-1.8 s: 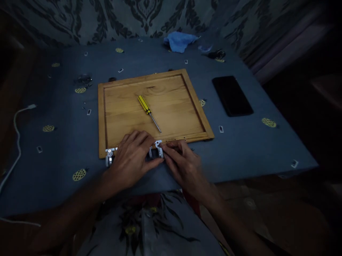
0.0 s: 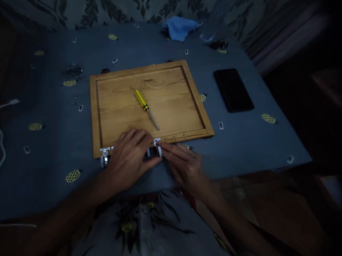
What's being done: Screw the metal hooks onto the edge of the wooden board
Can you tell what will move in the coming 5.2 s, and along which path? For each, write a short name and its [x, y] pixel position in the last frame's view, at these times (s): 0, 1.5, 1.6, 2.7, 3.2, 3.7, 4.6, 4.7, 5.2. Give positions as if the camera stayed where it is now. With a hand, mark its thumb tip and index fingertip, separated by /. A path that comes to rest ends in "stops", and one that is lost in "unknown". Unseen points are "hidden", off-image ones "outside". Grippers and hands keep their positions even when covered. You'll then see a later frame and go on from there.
small screw: hidden hidden hidden hidden hidden hidden [114, 122] [130, 128] [154, 138]
left hand: [158, 154]/[154, 146] [156, 156]/[151, 145] [154, 155]/[148, 144] [65, 104]/[74, 102] [69, 103]/[75, 103] [67, 100]/[76, 101] [114, 119]/[107, 116] [134, 127]/[127, 125] [158, 141]/[158, 141]

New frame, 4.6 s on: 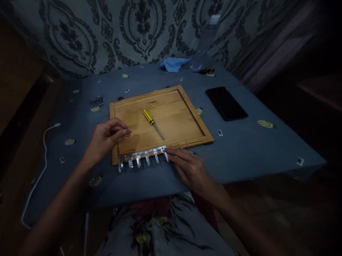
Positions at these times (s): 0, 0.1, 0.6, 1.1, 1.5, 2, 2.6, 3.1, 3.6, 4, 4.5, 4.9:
yellow-handled screwdriver: [152, 122] [152, 122] [152, 122] [152, 122] [152, 122] [152, 122] [152, 122] [152, 122] [152, 122] [152, 122] [152, 118] [179, 121]
small screw: [130, 134] [142, 138] [162, 146] [162, 146] [163, 147] stops
left hand: [131, 131]/[125, 130] [145, 136]/[140, 136] [165, 147]/[164, 148] [163, 147]/[163, 149] [163, 147]/[164, 150] [166, 147]/[165, 151] [164, 148]/[161, 142] [168, 162]/[161, 150] [168, 160]/[161, 153] [167, 163]/[161, 152] stops
right hand: [176, 159]/[162, 156] [176, 159]/[163, 157] [174, 160]/[161, 155] [176, 159]/[160, 155] [174, 160]/[161, 155] [175, 159]/[162, 156] [175, 160]/[160, 156] [174, 159]/[160, 156] [174, 159]/[161, 156] [175, 134]/[166, 124] [153, 121]/[150, 115] [172, 119]/[175, 116]

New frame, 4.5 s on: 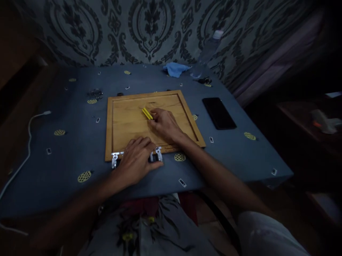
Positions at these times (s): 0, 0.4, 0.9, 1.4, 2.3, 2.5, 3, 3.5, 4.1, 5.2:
yellow-handled screwdriver: [151, 117] [179, 122] [177, 127] [176, 129] [166, 131] [167, 130] [171, 131] [172, 133] [176, 131] [166, 132]
right hand: [151, 120]/[148, 114] [172, 120]/[175, 117] [171, 126]/[175, 125] [168, 128]/[171, 126] [157, 134]/[159, 134] [152, 135]/[162, 133] [160, 136]/[166, 133] [160, 138]/[166, 135] [167, 131]/[174, 132] [155, 138]/[161, 131]

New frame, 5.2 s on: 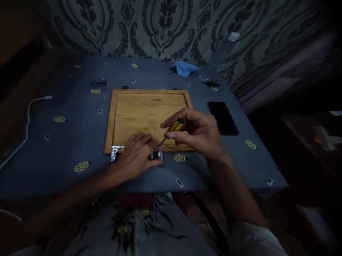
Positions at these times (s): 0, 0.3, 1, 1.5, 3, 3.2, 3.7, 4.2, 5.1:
yellow-handled screwdriver: [173, 130] [171, 128] [181, 127] [178, 130] [197, 127] [186, 139] [180, 149] [181, 137] [183, 94]
wooden board: [151, 119] [151, 119] [151, 119] [151, 119] [151, 119] [151, 119] [155, 119] [153, 106] [147, 98]
metal hook rail: [137, 150] [137, 150] [137, 150] [137, 150] [137, 149] [138, 150] [140, 149] [135, 135] [132, 125]
left hand: [160, 161]/[155, 148] [161, 162]/[154, 149] [162, 161]/[156, 148] [162, 161]/[155, 149] [161, 162]/[156, 149] [161, 163]/[157, 150] [162, 164]/[157, 149] [157, 147]/[153, 135] [153, 132]/[149, 124]
right hand: [162, 135]/[167, 128] [172, 127]/[164, 119] [181, 119]/[187, 121] [175, 126]/[176, 121] [206, 111]/[194, 120] [180, 139]/[178, 139] [175, 149]/[171, 147] unknown

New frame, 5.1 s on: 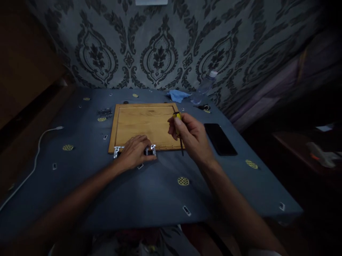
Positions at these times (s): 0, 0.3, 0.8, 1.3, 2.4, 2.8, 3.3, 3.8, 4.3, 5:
yellow-handled screwdriver: [179, 129] [167, 128] [166, 131] [164, 132] [158, 131] [160, 132] [162, 131] [161, 132] [159, 132] [166, 129]
right hand: [172, 118]/[166, 125] [166, 121]/[163, 124] [167, 126]/[168, 131] [163, 127]/[166, 134] [154, 131]/[154, 128] [154, 131]/[161, 131] [155, 129]/[164, 130] [154, 130]/[162, 130] [153, 131]/[158, 132] [161, 124]/[168, 129]

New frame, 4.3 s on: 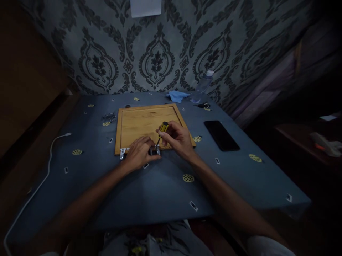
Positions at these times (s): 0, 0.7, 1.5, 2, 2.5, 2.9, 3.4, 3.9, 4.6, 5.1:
yellow-handled screwdriver: [161, 132] [168, 129] [163, 131] [161, 133] [160, 133] [167, 130] [164, 132] [159, 133] [159, 133] [163, 131]
right hand: [156, 132]/[160, 132] [163, 124]/[170, 129] [157, 130]/[165, 132] [154, 135]/[162, 135] [154, 135]/[161, 135] [160, 129]/[170, 133] [156, 131]/[168, 135] [154, 135]/[159, 135] [154, 134]/[158, 133] [158, 130]/[164, 133]

